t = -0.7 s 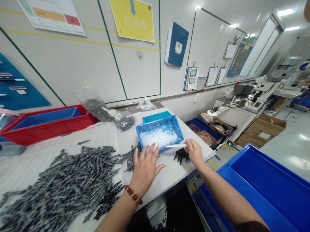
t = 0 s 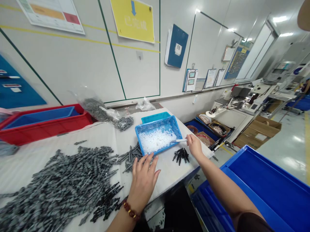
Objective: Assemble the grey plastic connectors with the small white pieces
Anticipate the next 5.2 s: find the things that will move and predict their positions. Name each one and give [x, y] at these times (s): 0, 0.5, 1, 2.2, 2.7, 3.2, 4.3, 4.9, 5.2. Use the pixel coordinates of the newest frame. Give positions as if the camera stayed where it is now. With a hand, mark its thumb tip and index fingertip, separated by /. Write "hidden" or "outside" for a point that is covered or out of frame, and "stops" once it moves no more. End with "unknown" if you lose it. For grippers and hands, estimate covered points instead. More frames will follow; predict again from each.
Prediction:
white pen-shaped tool: [181, 140] [184, 135] [185, 136] [174, 152] [174, 176] [190, 182] [200, 177] [189, 169] [182, 168]
bunch of black plastic connectors: [181, 155] [181, 155] [181, 155] [181, 155] [181, 155] [181, 155] [181, 155] [169, 158] [163, 167]
left hand: [157, 168]/[158, 158] [157, 169]/[158, 159] [158, 171]/[160, 161] [161, 157]/[158, 159] [170, 186]/[168, 188] [184, 194]/[187, 187] [172, 160]/[176, 158] [168, 163]/[168, 165] [164, 168]/[165, 167]
right hand: [188, 135]/[187, 141] [191, 129]/[190, 137] [189, 130]/[189, 136] [183, 140]/[182, 147] [181, 161]/[180, 168] [202, 172]/[190, 178] [199, 165]/[196, 170] [186, 168]/[182, 171] [181, 169]/[178, 172]

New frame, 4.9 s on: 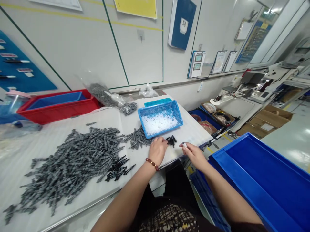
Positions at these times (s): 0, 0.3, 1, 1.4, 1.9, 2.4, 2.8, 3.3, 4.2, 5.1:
white pen-shaped tool: [186, 148] [179, 147] [174, 159] [171, 162] [170, 165] [170, 164] [170, 164] [171, 162] [176, 153] [171, 161]
bunch of black plastic connectors: [169, 140] [162, 145] [163, 159] [162, 163] [162, 166] [162, 164] [162, 165] [161, 163] [162, 144] [158, 162]
left hand: [167, 144]/[167, 145] [163, 146]/[164, 146] [159, 162]/[161, 161] [161, 165]/[164, 165] [163, 165]/[167, 168] [163, 165]/[167, 163] [162, 166]/[167, 164] [161, 166]/[165, 163] [161, 146]/[161, 147] [158, 162]/[161, 161]
right hand: [182, 146]/[180, 149] [178, 148]/[176, 151] [171, 161]/[175, 165] [169, 165]/[173, 165] [168, 168]/[171, 167] [169, 167]/[172, 167] [169, 167]/[172, 167] [168, 164]/[173, 165] [175, 154]/[177, 158] [170, 162]/[173, 165]

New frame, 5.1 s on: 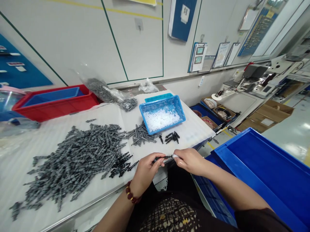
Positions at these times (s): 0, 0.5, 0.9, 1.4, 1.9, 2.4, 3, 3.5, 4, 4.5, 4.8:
white pen-shaped tool: [175, 157] [171, 161] [171, 161] [171, 161] [171, 161] [172, 160] [180, 152] [175, 153] [167, 161] [164, 166] [165, 166]
bunch of black plastic connectors: [163, 158] [162, 164] [162, 163] [162, 163] [162, 163] [162, 163] [160, 138] [158, 153] [152, 166] [153, 170] [153, 169]
left hand: [162, 158]/[165, 157] [165, 164]/[167, 165] [164, 163]/[168, 160] [163, 164]/[167, 161] [163, 164]/[168, 161] [163, 164]/[167, 161] [159, 140]/[163, 143] [160, 153]/[163, 149] [154, 165]/[157, 166] [158, 169]/[160, 170] [158, 168]/[162, 167]
right hand: [174, 158]/[177, 161] [170, 165]/[172, 164] [171, 164]/[172, 164] [172, 164]/[173, 165] [172, 164]/[174, 165] [171, 162]/[175, 163] [179, 153]/[177, 155] [175, 155]/[175, 159] [167, 163]/[168, 165] [163, 169]/[166, 168] [166, 169]/[166, 170]

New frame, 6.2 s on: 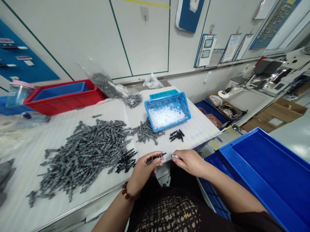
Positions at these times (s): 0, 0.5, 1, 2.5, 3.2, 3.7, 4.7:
white pen-shaped tool: [175, 157] [185, 150] [180, 154] [175, 165] [182, 149] [185, 149] [176, 160]
bunch of black plastic connectors: [154, 158] [172, 136] [162, 154] [161, 168] [160, 147] [170, 136] [161, 163]
left hand: [160, 157]/[162, 153] [172, 136]/[173, 138] [167, 154]/[167, 155] [169, 166]/[171, 165] [170, 146]/[167, 150] [172, 140]/[173, 139] [168, 161]/[170, 160]
right hand: [173, 158]/[175, 161] [184, 151]/[182, 152] [182, 156]/[180, 159] [174, 167]/[179, 169] [182, 152]/[178, 149] [187, 151]/[187, 153] [179, 163]/[180, 165]

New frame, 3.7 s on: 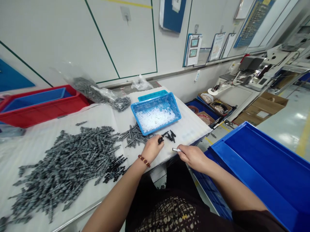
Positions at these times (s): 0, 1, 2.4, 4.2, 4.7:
white pen-shaped tool: [177, 150] [168, 163] [167, 166] hidden [174, 154]
bunch of black plastic connectors: [161, 139] [152, 167] [151, 171] outside outside
left hand: [163, 142]/[164, 141] [158, 165]/[161, 164] [158, 169]/[161, 167] outside outside
right hand: [178, 152]/[179, 154] [171, 165]/[172, 167] [169, 168]/[173, 170] unknown

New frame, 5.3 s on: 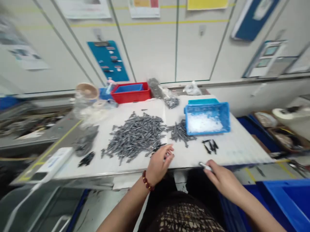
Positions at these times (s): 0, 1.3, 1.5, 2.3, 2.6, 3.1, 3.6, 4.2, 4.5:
white pen-shaped tool: [206, 167] [204, 174] [202, 173] [191, 178] [189, 179] [187, 181] [189, 174] [223, 162] [224, 163]
left hand: [169, 154]/[172, 147] [200, 176]/[192, 172] [195, 169]/[189, 172] [187, 152]/[193, 163] [187, 152]/[193, 164] [187, 154]/[194, 167] [185, 145]/[195, 153] [207, 143]/[211, 147] [205, 148]/[208, 147]
right hand: [206, 169]/[205, 170] [211, 178]/[213, 183] [206, 177]/[212, 181] [197, 183]/[205, 183] [195, 185]/[202, 183] [193, 185]/[199, 183] [190, 179]/[186, 174] [225, 163]/[218, 166] [223, 163]/[225, 172]

